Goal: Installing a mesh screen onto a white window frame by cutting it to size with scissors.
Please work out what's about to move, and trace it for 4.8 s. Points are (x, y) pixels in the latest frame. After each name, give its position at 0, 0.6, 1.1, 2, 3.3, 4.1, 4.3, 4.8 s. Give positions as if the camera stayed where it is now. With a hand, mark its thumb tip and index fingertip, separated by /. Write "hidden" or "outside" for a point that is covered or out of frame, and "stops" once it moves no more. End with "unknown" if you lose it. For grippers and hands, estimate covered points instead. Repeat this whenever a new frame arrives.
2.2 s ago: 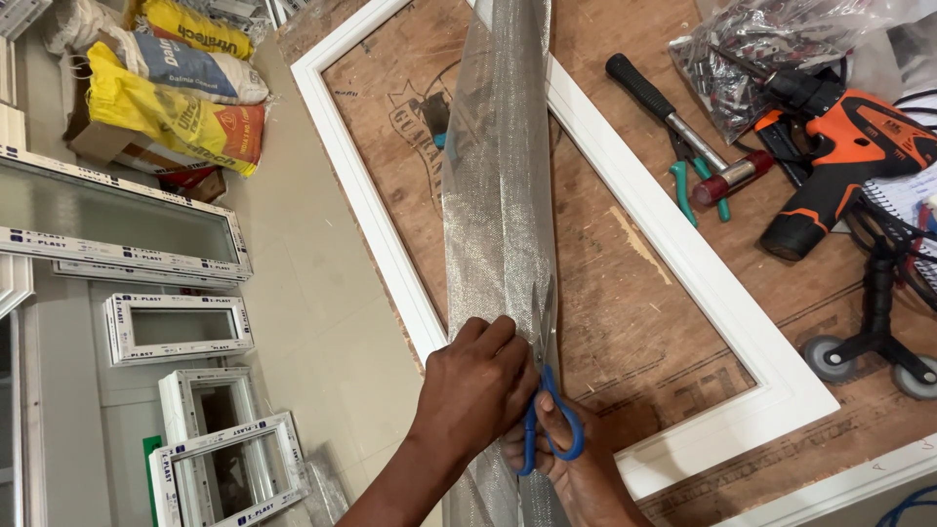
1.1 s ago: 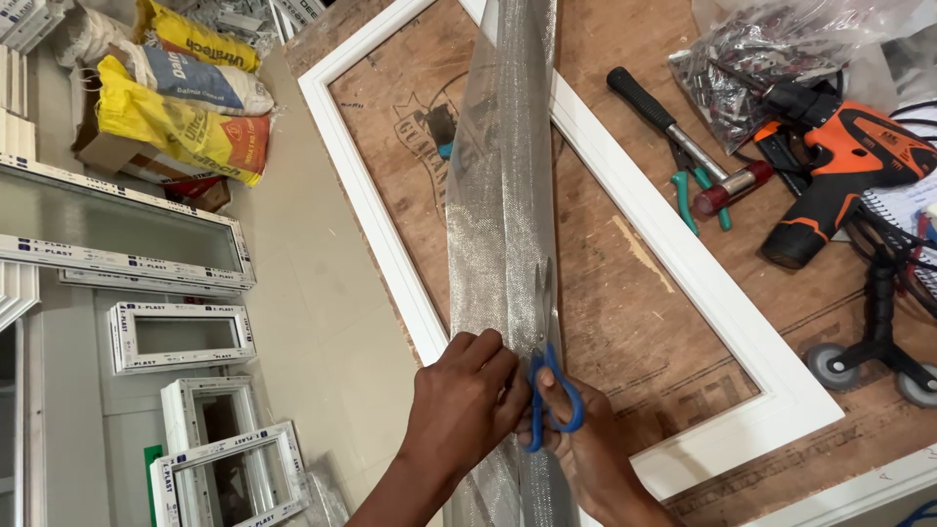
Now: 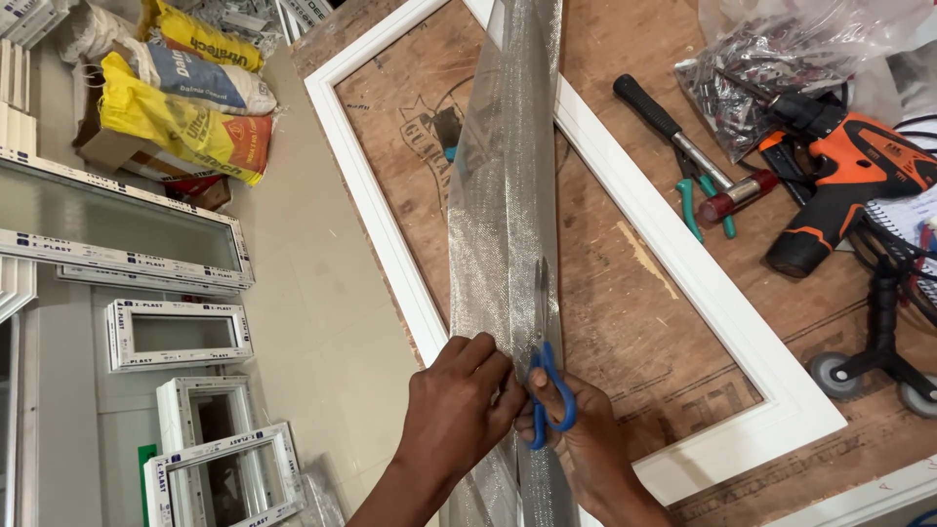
silver wire mesh screen: (505, 261) (503, 259) (502, 258) (503, 255) (505, 253) (506, 254) (505, 257) (502, 286)
blue-handled scissors: (545, 356) (543, 342) (543, 330) (544, 308) (547, 267) (549, 259) (550, 264) (558, 385)
left hand: (511, 382)/(498, 387) (510, 382)/(498, 388) (506, 384)/(496, 383) (497, 380)/(489, 378) (487, 378)/(479, 376) (487, 384)/(480, 379) (482, 377)/(475, 369) (471, 334)/(462, 331)
right hand: (539, 372)/(528, 395) (541, 352)/(530, 381) (541, 341)/(528, 369) (541, 319)/(528, 345) (539, 277)/(530, 305) (539, 269)/(533, 298) (536, 278)/(538, 301) (526, 436)/(588, 400)

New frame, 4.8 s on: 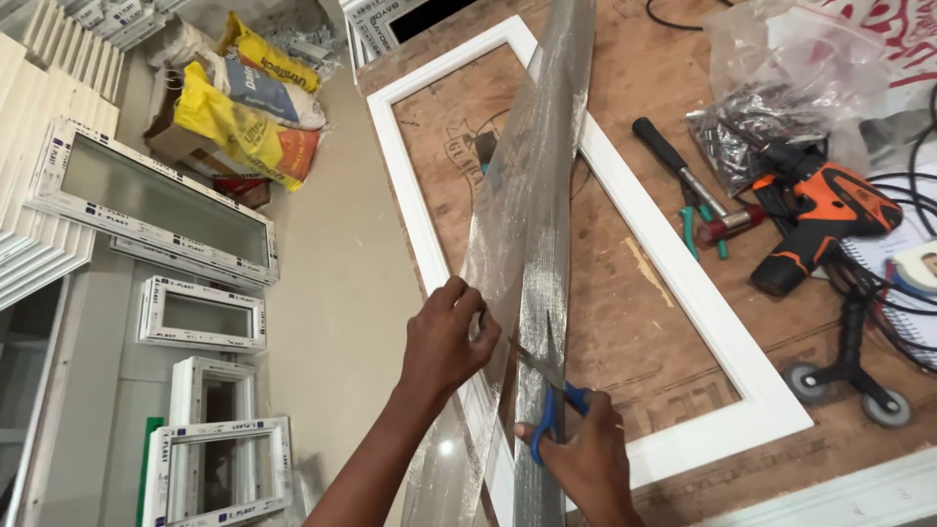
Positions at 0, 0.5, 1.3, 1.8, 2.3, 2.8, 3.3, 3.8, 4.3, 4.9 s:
silver wire mesh screen: (520, 278) (494, 258) (546, 223) (522, 199) (486, 190) (460, 174) (456, 198) stops
blue-handled scissors: (555, 385) (590, 398) (728, 438) (571, 295) (534, 268) (514, 267) stops
left hand: (487, 318)/(479, 313) (463, 325)/(490, 285) (534, 247)/(536, 227) (501, 233)/(498, 224) (472, 249)/(469, 247) (462, 274)/(465, 256) (480, 285)/(477, 279) (471, 294)/(468, 292) (477, 299)/(474, 294) (477, 301)/(477, 297)
right hand: (520, 428)/(580, 403) (573, 443)/(627, 414) (716, 469)/(769, 446) (547, 298)/(557, 329) (511, 270)/(526, 305) (488, 274)/(507, 308) (490, 286)/(518, 311) (490, 282)/(514, 308) (485, 286)/(516, 310) (493, 286)/(522, 309)

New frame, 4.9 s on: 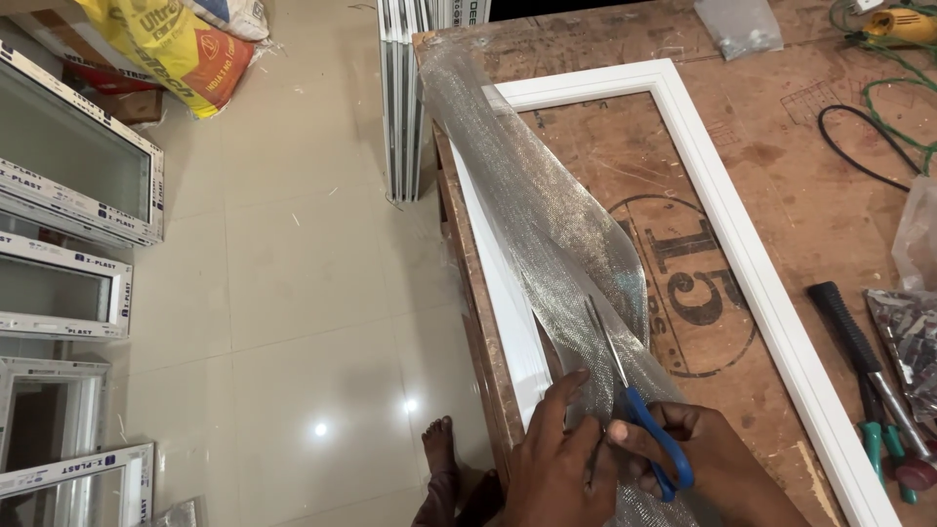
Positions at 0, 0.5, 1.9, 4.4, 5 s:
silver wire mesh screen: (574, 281) (572, 283) (563, 281) (570, 296) (551, 266)
blue-handled scissors: (632, 398) (634, 395) (613, 360) (634, 360) (622, 385)
left hand: (604, 450)/(597, 438) (602, 449)/(591, 445) (597, 457)/(591, 447) (515, 288)/(482, 253) (575, 270)/(525, 215)
right hand: (612, 420)/(635, 450) (613, 422)/(643, 450) (590, 381)/(614, 409) (618, 389)/(655, 404) (608, 414)/(635, 424)

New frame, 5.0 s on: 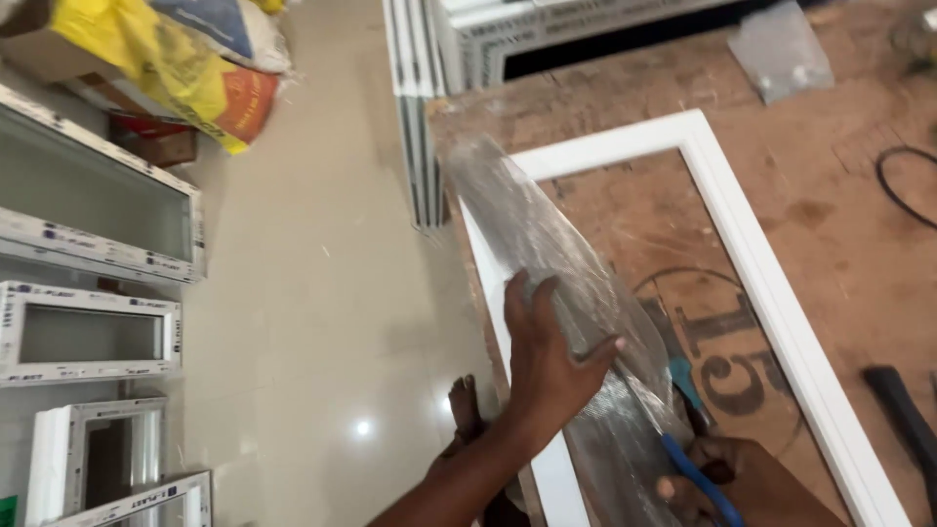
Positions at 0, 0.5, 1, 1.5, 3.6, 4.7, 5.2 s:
silver wire mesh screen: (586, 337) (571, 340) (572, 308) (569, 315) (623, 287) (615, 304) (644, 275)
blue-handled scissors: (671, 446) (661, 464) (620, 459) (612, 439) hidden (734, 364) (775, 422)
left hand: (614, 340)/(553, 280) (541, 235)/(495, 171) (580, 354)/(571, 322) (589, 429)/(554, 324) (504, 271)/(584, 290) (545, 303)/(580, 306) (562, 318)/(610, 320)
right hand: (657, 484)/(687, 488) (669, 515)/(696, 516) (610, 489)/(630, 511) (589, 462)/(609, 488) unknown

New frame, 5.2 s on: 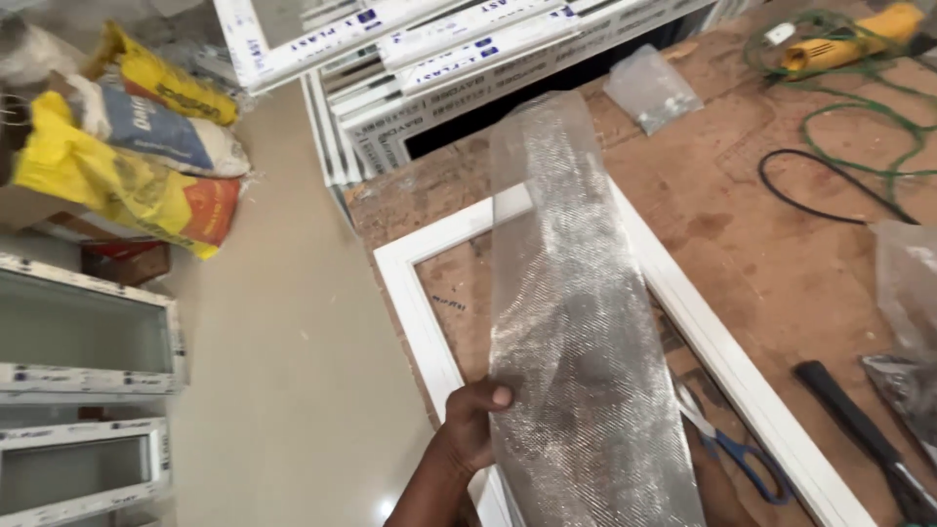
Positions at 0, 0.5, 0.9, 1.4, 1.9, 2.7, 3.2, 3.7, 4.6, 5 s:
silver wire mesh screen: (578, 329) (565, 355) (566, 377) (538, 416) (484, 440) (546, 460) (575, 516) outside outside (514, 505)
left hand: (498, 388)/(549, 381) (477, 418)/(496, 370) (419, 465)/(419, 413) (382, 455)/(355, 409) (383, 463)/(336, 429) (437, 505)/(464, 511) outside outside outside (392, 521)/outside

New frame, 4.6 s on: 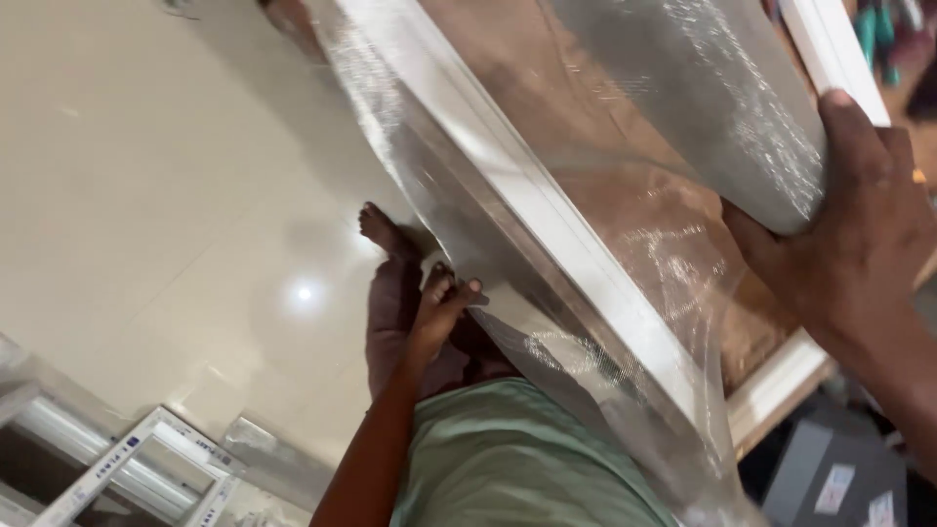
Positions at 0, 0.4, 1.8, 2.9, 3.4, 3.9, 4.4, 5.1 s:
silver wire mesh screen: (615, 205) (570, 179) (586, 162) (633, 135) (646, 157) (665, 176) (648, 187) (689, 190)
blue-handled scissors: (817, 50) (817, 50) hidden hidden (732, 125) (741, 146) (809, 269) (668, 326)
left hand: (476, 282)/(474, 282) (391, 263)/(448, 258) (334, 182)/(319, 184) (698, 202)/(718, 50) (697, 200)/(718, 55) (698, 205)/(712, 129) (736, 313)/(700, 168) (728, 307)/(719, 182)
right hand: (731, 190)/(839, 108) (688, 230)/(775, 112) (702, 174)/(759, 63) (800, 148)/(771, 114) (802, 176)/(807, 150) (821, 178)/(822, 149) (850, 314)/(845, 292) (711, 368)/(718, 354)

